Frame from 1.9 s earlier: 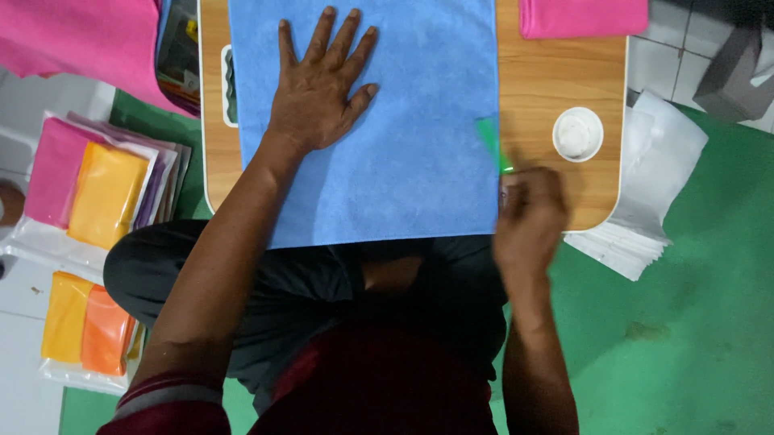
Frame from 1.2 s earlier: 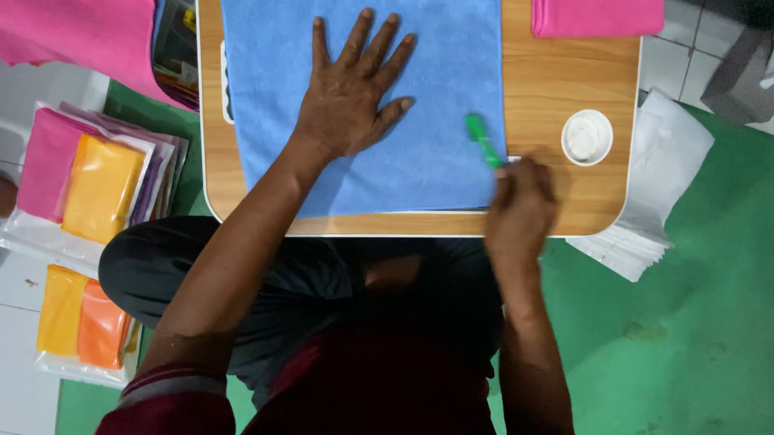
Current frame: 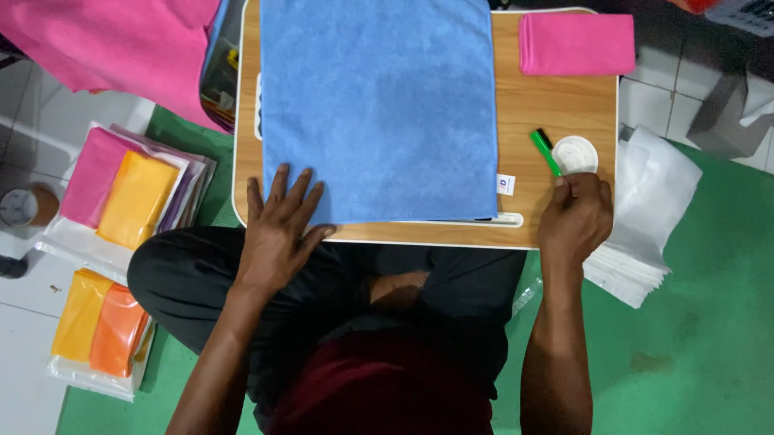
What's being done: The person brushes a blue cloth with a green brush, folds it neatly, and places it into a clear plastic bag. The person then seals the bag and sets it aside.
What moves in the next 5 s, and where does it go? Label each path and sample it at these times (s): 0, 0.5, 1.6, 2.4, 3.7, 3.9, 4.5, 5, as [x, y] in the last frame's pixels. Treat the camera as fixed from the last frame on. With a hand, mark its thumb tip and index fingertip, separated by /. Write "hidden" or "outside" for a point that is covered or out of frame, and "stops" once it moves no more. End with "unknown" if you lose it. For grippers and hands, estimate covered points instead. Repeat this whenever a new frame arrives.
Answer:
blue cloth: [379, 106] [376, 111] [375, 116] [370, 150] [377, 103] stops
left hand: [337, 227]/[324, 184] [296, 226]/[298, 213] [281, 228]/[283, 222] [253, 217]/[247, 235] [274, 64]/[273, 52] [271, 60]/[273, 54] [266, 49]/[272, 49] [261, 53]/[271, 43]
right hand: [563, 182]/[566, 187] [567, 171]/[569, 161] [496, 208]/[482, 207] [516, 200]/[508, 196] [482, 60]/[487, 55] [482, 57]/[483, 45] [484, 49]/[490, 49] [487, 49]/[465, 23]

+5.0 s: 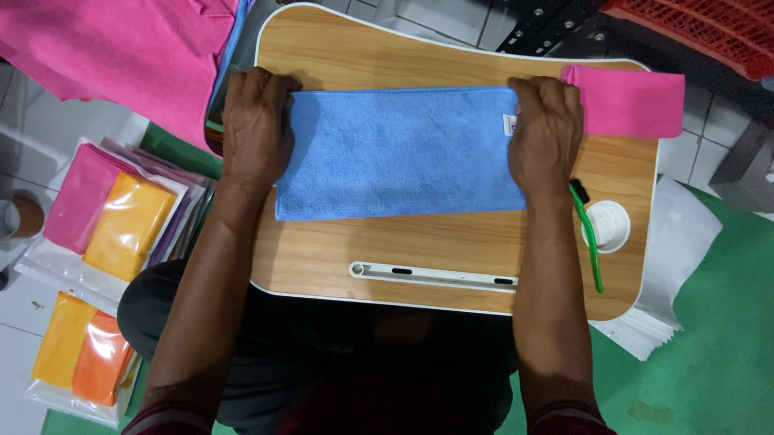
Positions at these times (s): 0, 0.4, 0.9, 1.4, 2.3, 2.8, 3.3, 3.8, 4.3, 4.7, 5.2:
blue cloth: [402, 152] [404, 157] [422, 275] [421, 318] [416, 229] [403, 203] [405, 206] [405, 208] stops
left hand: [281, 95]/[293, 84] [265, 116]/[279, 111] [227, 244]/[224, 232] [223, 297]/[223, 295] [280, 195]/[280, 190] [289, 172]/[284, 174] [285, 171]/[276, 160] [389, 259]/[390, 184] [387, 255]/[390, 183] [395, 250]/[393, 182] [385, 264]/[380, 207]
right hand: [530, 108]/[510, 78] [533, 123]/[538, 113] [618, 256]/[629, 223] [611, 306]/[638, 290] [562, 155]/[570, 151] [515, 126]/[521, 126] [510, 128]/[529, 127] [514, 129]/[511, 126] [424, 198]/[452, 147] [408, 209]/[428, 151] [409, 209]/[429, 151]

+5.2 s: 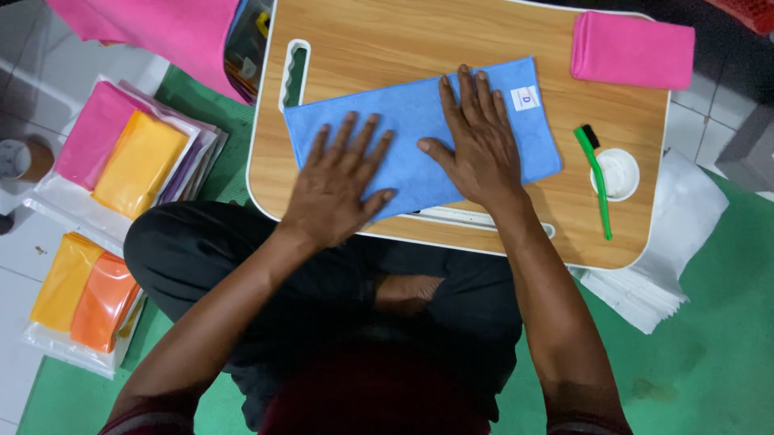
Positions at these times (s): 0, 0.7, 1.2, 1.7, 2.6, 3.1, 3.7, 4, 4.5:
blue cloth: [421, 141] [420, 140] [428, 139] [386, 145] [360, 153] [361, 152] stops
left hand: [395, 193]/[393, 132] [447, 182]/[449, 128] [446, 168]/[443, 118] [373, 108]/[359, 95] [320, 138]/[310, 122] [317, 138]/[297, 107] [312, 136]/[289, 106] [314, 137]/[288, 106] [363, 132]/[344, 81]
right hand: [421, 141]/[444, 79] [546, 156]/[566, 152] [548, 135]/[564, 132] [381, 194]/[366, 186] [431, 198]/[403, 153] [422, 192]/[399, 160] [423, 196]/[399, 160] [424, 202]/[399, 161] [377, 136]/[380, 87]

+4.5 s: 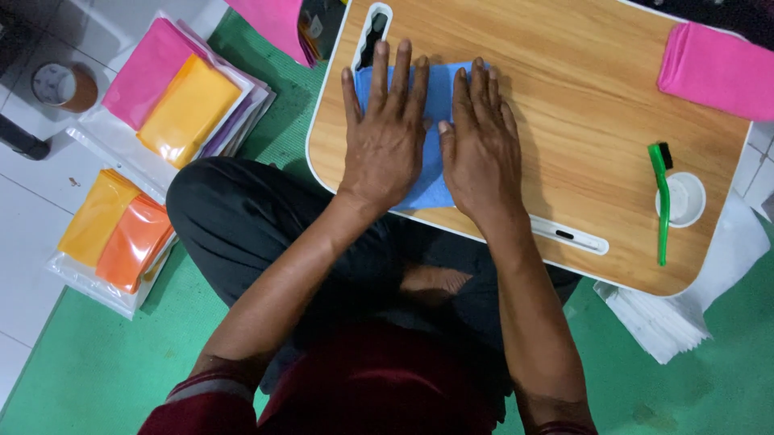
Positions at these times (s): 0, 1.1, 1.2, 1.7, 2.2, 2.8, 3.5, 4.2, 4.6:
blue cloth: [429, 133] [428, 133] [427, 136] [425, 143] [412, 152] [412, 137] [415, 130] [420, 126] [416, 124]
left hand: [431, 117]/[423, 60] [426, 213]/[429, 144] [399, 219]/[412, 177] [380, 213]/[396, 192] [359, 175]/[363, 164] [369, 165]/[364, 130] [373, 111]/[370, 95] [381, 96]/[364, 94] [376, 95]/[366, 89]
right hand: [446, 124]/[461, 73] [532, 144]/[524, 85] [524, 159]/[494, 123] [451, 224]/[455, 163] [453, 192]/[445, 171] [453, 157]/[463, 141] [466, 136]/[468, 103] [477, 110]/[478, 111] [472, 110]/[484, 97]

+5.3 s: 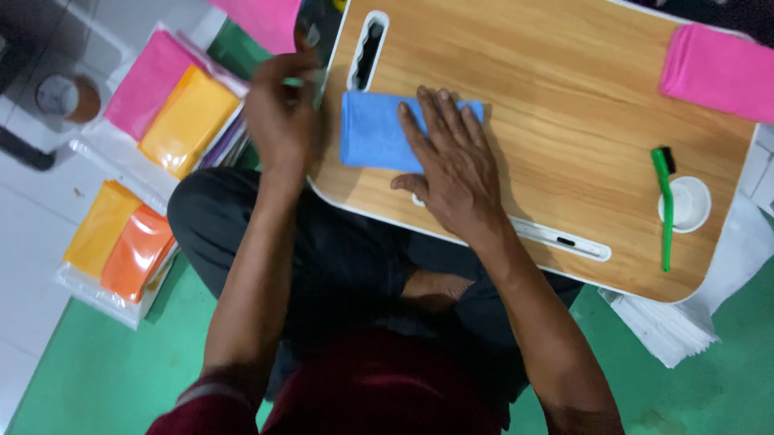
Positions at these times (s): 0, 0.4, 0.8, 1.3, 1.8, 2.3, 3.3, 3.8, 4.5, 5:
blue cloth: [409, 132] [407, 133] [415, 134] [417, 131] [451, 151] [464, 150] [460, 143] [461, 142] [468, 147] [447, 146]
left hand: [306, 81]/[311, 59] [416, 178]/[394, 99] [404, 174]/[394, 99] [370, 138]/[384, 124] [388, 123]/[389, 106] [393, 127]/[372, 79] [404, 152]/[389, 130] [382, 136]/[388, 120] [429, 145]/[443, 100] [420, 154]/[437, 103]
right hand: [392, 180]/[401, 108] [399, 181]/[402, 106] [412, 185]/[444, 101] [433, 173]/[441, 124] [522, 147]/[533, 117] [501, 151]/[550, 107] [416, 152]/[415, 139] [417, 158]/[412, 146] [417, 182]/[418, 168] [419, 192]/[458, 107]

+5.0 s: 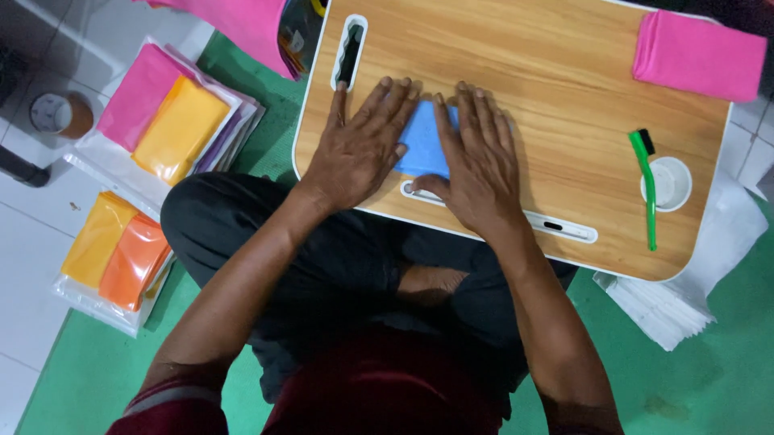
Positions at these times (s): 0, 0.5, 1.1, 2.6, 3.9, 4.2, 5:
blue cloth: [429, 138] [435, 138] [431, 146] [556, 36] [560, 25] stops
green brush: [649, 188] [649, 188] [649, 188] hidden [650, 180] [666, 179] [645, 149]
left hand: [404, 147]/[417, 97] [396, 148]/[411, 90] [409, 146]/[414, 115] [527, 9]/[526, 14] [499, 181]/[510, 121] [505, 205]/[514, 147] [643, 287]/[680, 281]
right hand: [406, 184]/[437, 99] [479, 138]/[505, 90] [497, 156]/[508, 137] [638, 63]/[625, 54] [651, 197]/[659, 189] [661, 190]/[691, 178] [716, 298]/[731, 282]

